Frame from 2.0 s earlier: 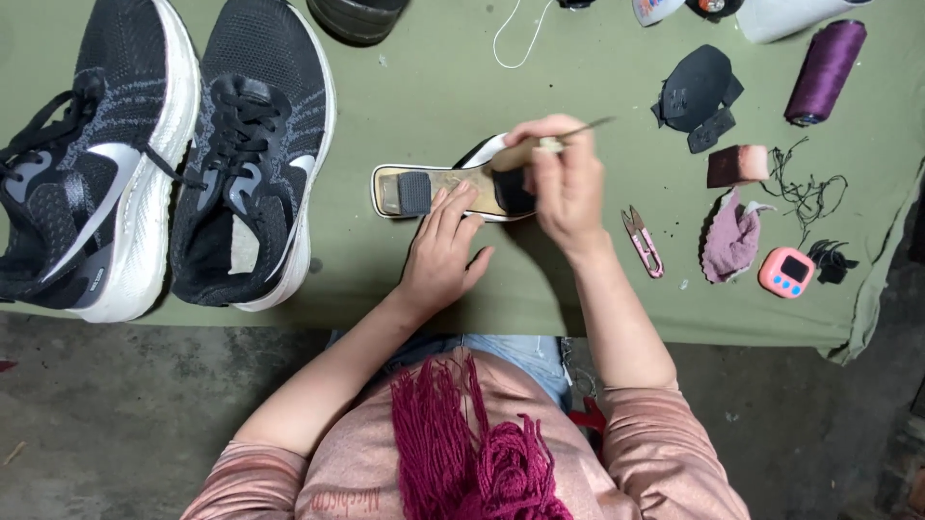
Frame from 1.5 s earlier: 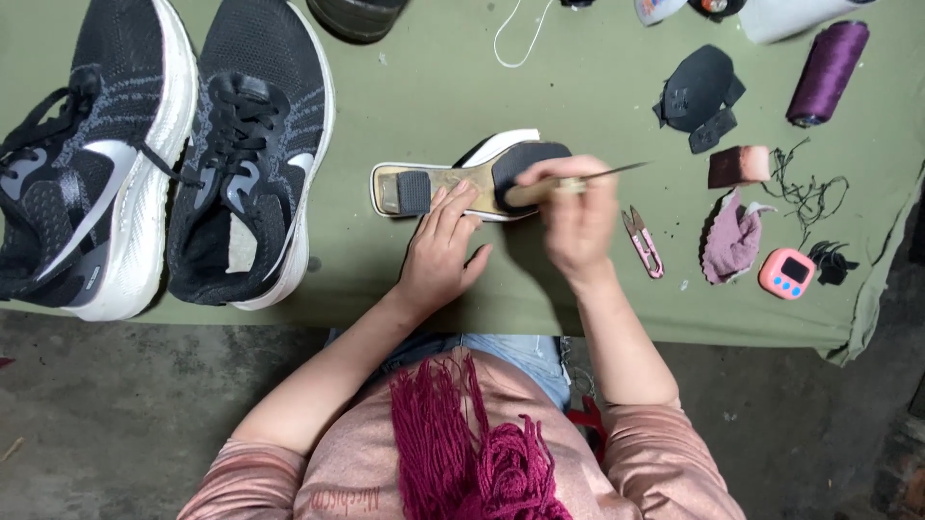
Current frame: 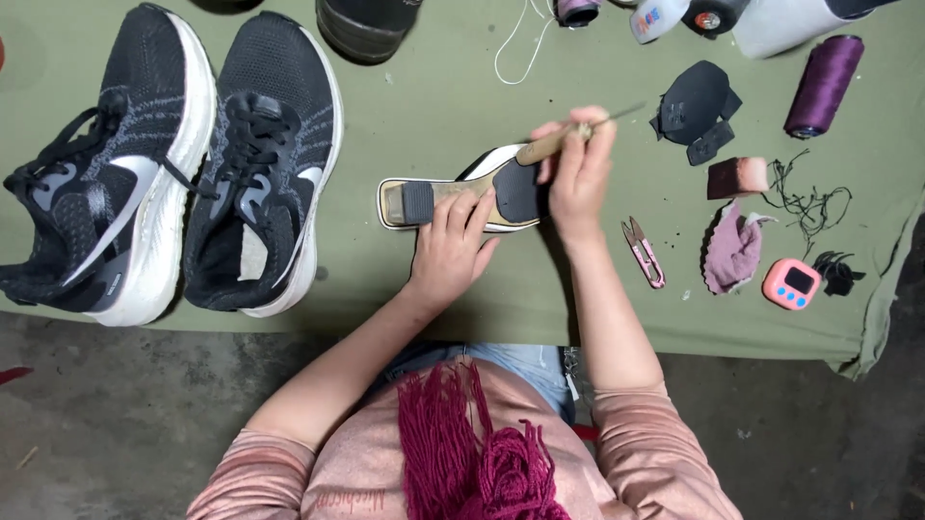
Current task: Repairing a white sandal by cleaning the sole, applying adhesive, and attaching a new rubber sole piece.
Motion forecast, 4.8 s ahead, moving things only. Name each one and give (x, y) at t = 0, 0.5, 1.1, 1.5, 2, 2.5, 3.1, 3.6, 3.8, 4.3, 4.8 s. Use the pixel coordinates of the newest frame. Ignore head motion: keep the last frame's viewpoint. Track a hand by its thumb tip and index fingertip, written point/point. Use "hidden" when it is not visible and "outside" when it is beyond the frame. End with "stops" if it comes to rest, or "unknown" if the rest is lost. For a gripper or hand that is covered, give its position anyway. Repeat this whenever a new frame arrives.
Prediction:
white heeled sandal: (474, 198) (481, 200) (488, 213) (508, 174) (495, 164) (494, 144) (499, 145) (496, 142) (496, 143) (488, 138) (490, 135)
wooden-handled awl: (575, 131) (652, 176) (665, 176) (665, 176) (665, 176) (668, 168) (580, 242) (563, 254) (575, 253) (550, 188) (523, 177)
left hand: (495, 239)/(492, 194) (528, 235)/(518, 166) (518, 262)/(537, 215) (530, 232)/(555, 180) (522, 248)/(460, 184) (481, 213)/(454, 141) (487, 207)/(455, 148) (487, 206)/(454, 151) (485, 207)/(453, 152) (486, 210)/(454, 152) (493, 226)/(455, 155)
right hand: (580, 134)/(575, 118) (631, 171)/(646, 159) (544, 239)/(556, 203) (547, 223)/(565, 205) (578, 205)/(564, 195) (648, 171)/(682, 155) (573, 239)/(578, 238) (551, 247)/(555, 248) (563, 247)/(570, 246) (535, 176)/(517, 167) (505, 168)/(494, 164)

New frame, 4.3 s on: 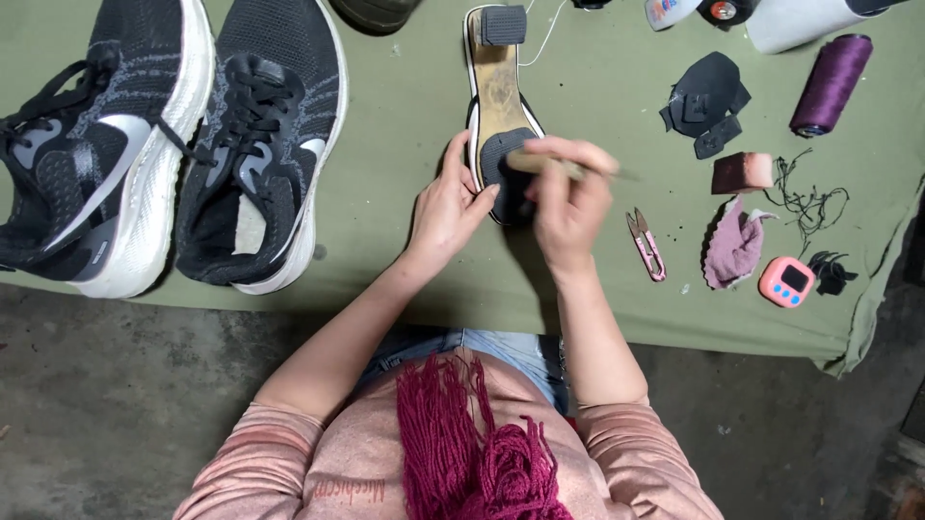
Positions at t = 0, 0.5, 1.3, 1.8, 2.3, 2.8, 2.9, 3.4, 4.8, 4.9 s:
wooden-handled awl: (569, 169) (540, 157) (587, 201) (545, 233) (609, 205) (588, 203) (579, 210) (585, 239) (699, 190) (692, 181)
left hand: (493, 193)/(464, 132) (500, 211)/(464, 135) (466, 183)/(462, 135) (496, 163)/(467, 123) stops
right hand: (554, 156)/(534, 147) (521, 147)/(509, 143) (584, 196)/(583, 186) (525, 225)/(529, 221) (615, 206)/(618, 198) (594, 200)/(594, 195) (586, 205)/(587, 199) (585, 237)/(592, 240) (683, 188)/(697, 177) (673, 196)/(705, 167)

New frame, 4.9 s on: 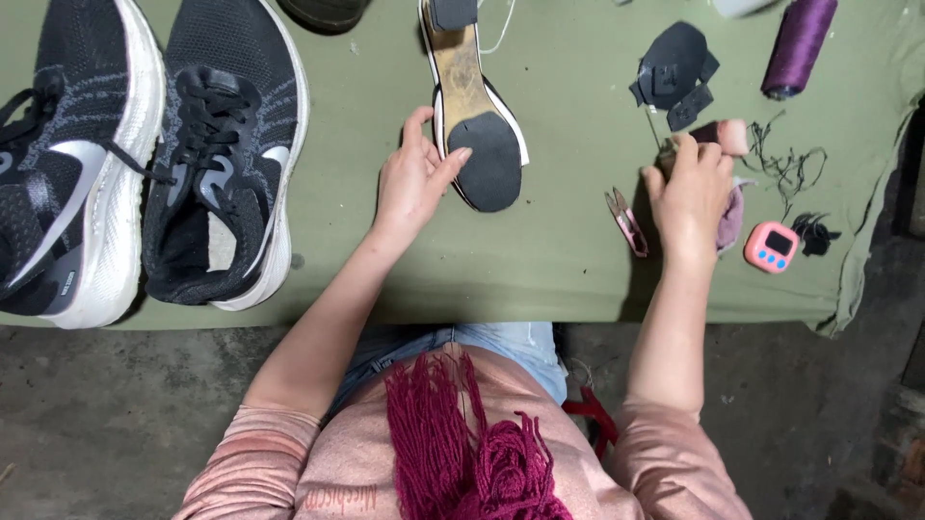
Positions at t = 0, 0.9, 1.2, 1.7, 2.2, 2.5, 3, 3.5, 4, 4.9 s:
white heeled sandal: (468, 104) (505, 129) (523, 117) (492, 155) (501, 158) (507, 158) (519, 166) (512, 166) (515, 164) (518, 162)
pink cleaning cloth: (730, 217) (730, 217) (730, 217) (730, 217) (730, 217) (729, 199) (662, 241) (490, 206) (492, 201) (497, 192)
left hand: (463, 155)/(430, 115) (467, 190)/(470, 144) (393, 209)/(350, 113) (465, 236)/(444, 196) (448, 216)/(438, 165) (477, 214)/(459, 164) (529, 288)/(485, 180) (520, 269)/(492, 185) (518, 267)/(475, 176) (536, 264)/(484, 162)
right hand: (649, 172)/(677, 140) (518, 179)/(531, 138) (553, 211)/(559, 191) (540, 154)/(524, 137) (575, 187)/(538, 189) (701, 204)/(755, 172) (722, 204)/(761, 193) (488, 242)/(483, 210) (466, 161)/(504, 136) (498, 213)/(484, 186)

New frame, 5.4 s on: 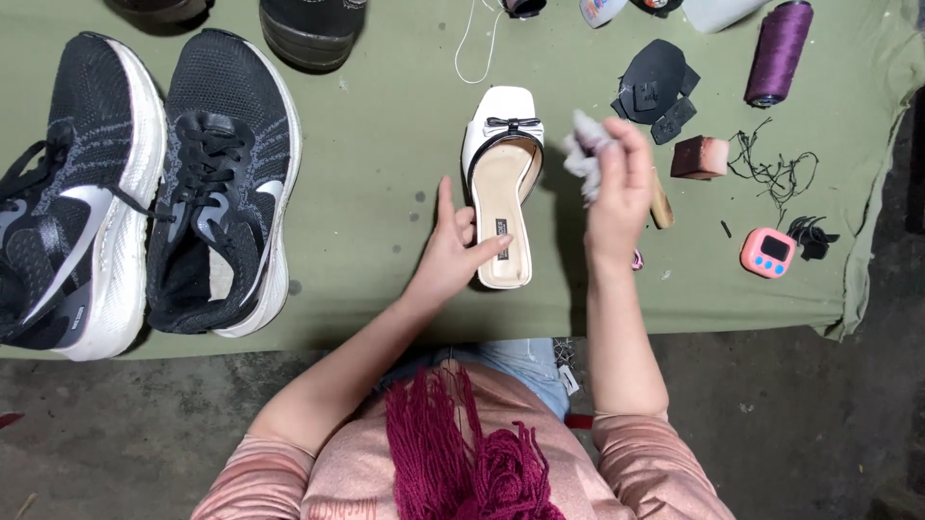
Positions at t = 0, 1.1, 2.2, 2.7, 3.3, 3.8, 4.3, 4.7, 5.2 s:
white heeled sandal: (500, 185) (492, 158) (483, 158) (481, 160) (501, 190) (501, 187) (503, 190) (498, 196) (481, 162)
pink cleaning cloth: (587, 153) (545, 213) (542, 186) (548, 231) (471, 201) (478, 192) (491, 184) (618, 134) (549, 144)
left hand: (506, 242)/(444, 183) (478, 119)/(460, 69) (480, 126)/(463, 81) (447, 99)/(448, 83) (481, 278)/(447, 209) (480, 275)/(442, 211) (482, 274)/(443, 212) (480, 272)/(444, 210) (451, 228)/(417, 191)
right hand: (612, 144)/(609, 120) (529, 245)/(534, 218) (557, 219)/(542, 176) (523, 245)/(555, 199) (456, 249)/(478, 204) (459, 208)/(480, 170) (456, 211)/(489, 189) (626, 145)/(615, 136) (554, 155)/(561, 146)

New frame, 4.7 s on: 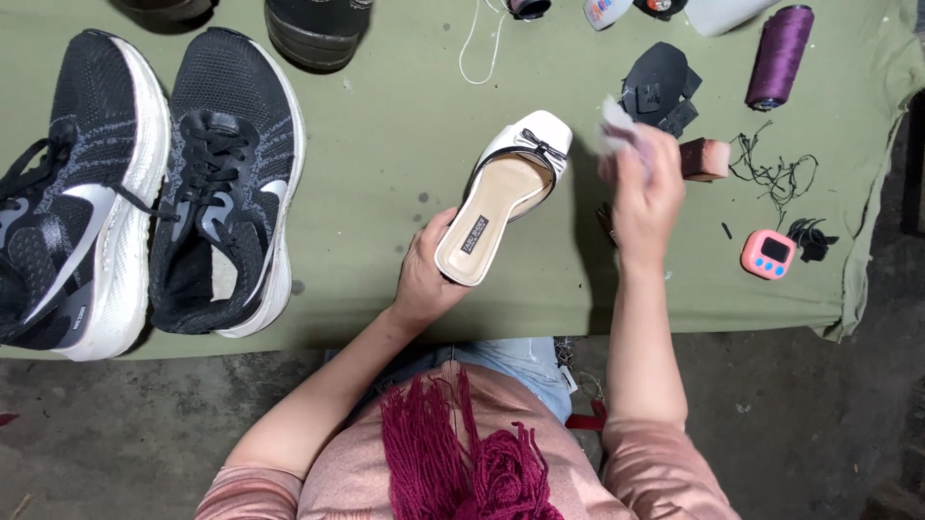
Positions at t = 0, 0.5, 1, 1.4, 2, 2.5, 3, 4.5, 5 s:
white heeled sandal: (500, 196) (483, 162) (477, 148) (476, 148) (492, 158) (507, 182) (500, 166) (487, 157) (462, 149)
pink cleaning cloth: (622, 136) (550, 146) (519, 88) (499, 135) (636, 191) (505, 128) (539, 75) (465, 240) (447, 171)
left hand: (481, 273)/(446, 210) (453, 228)/(419, 191) (427, 205)/(419, 186) (445, 220)/(415, 179) (479, 254)/(476, 214) (489, 263)/(502, 252) (467, 246)/(488, 244) (476, 255)/(417, 189) (471, 253)/(420, 188)
right hand: (628, 146)/(617, 138) (557, 156)/(564, 147) (523, 97)/(512, 89) (509, 135)/(501, 128) (688, 167)/(693, 166) (510, 135)/(513, 122) (548, 89)/(539, 77) (465, 274)/(458, 266) (413, 229)/(439, 169)

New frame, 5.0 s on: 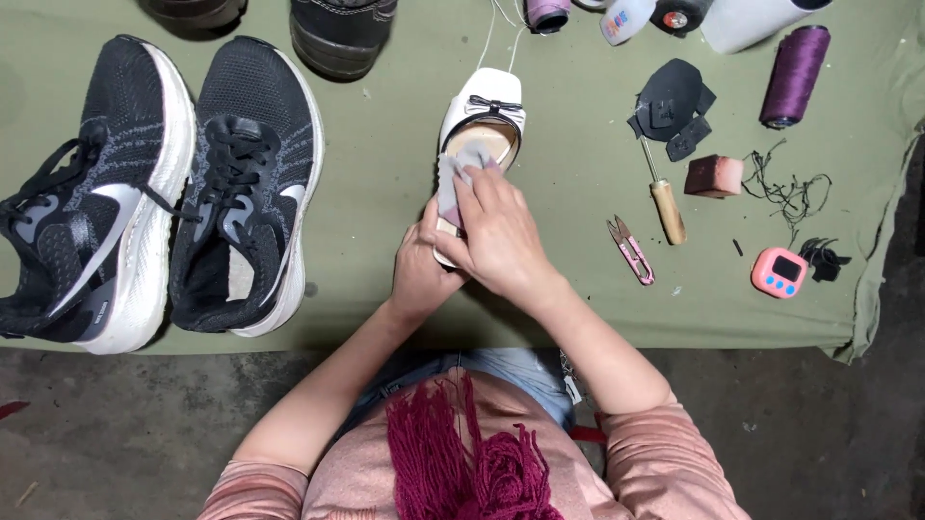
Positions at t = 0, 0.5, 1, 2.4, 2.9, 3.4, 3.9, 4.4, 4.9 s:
white heeled sandal: (477, 159) (473, 167) (474, 164) (489, 151) (491, 155) (505, 152) (496, 139) (458, 145) (473, 156)
pink cleaning cloth: (462, 181) (452, 156) (457, 197) (487, 190) (561, 232) (567, 231) (584, 187) (618, 211) (720, 248)
left hand: (483, 262)/(435, 196) (481, 264)/(436, 198) (462, 258)/(433, 196) (487, 243)/(458, 174) (507, 258)/(462, 163) (500, 245)/(494, 160) (451, 189)/(479, 125) (416, 201)/(430, 164) (451, 210)/(446, 164)
right hand: (428, 236)/(454, 178) (414, 179)/(461, 151) (445, 245)/(447, 204) (475, 227)/(477, 195) (567, 247)/(566, 235) (563, 234)/(570, 220) (570, 205)/(570, 202) (615, 210)/(634, 188) (720, 229)/(761, 212)

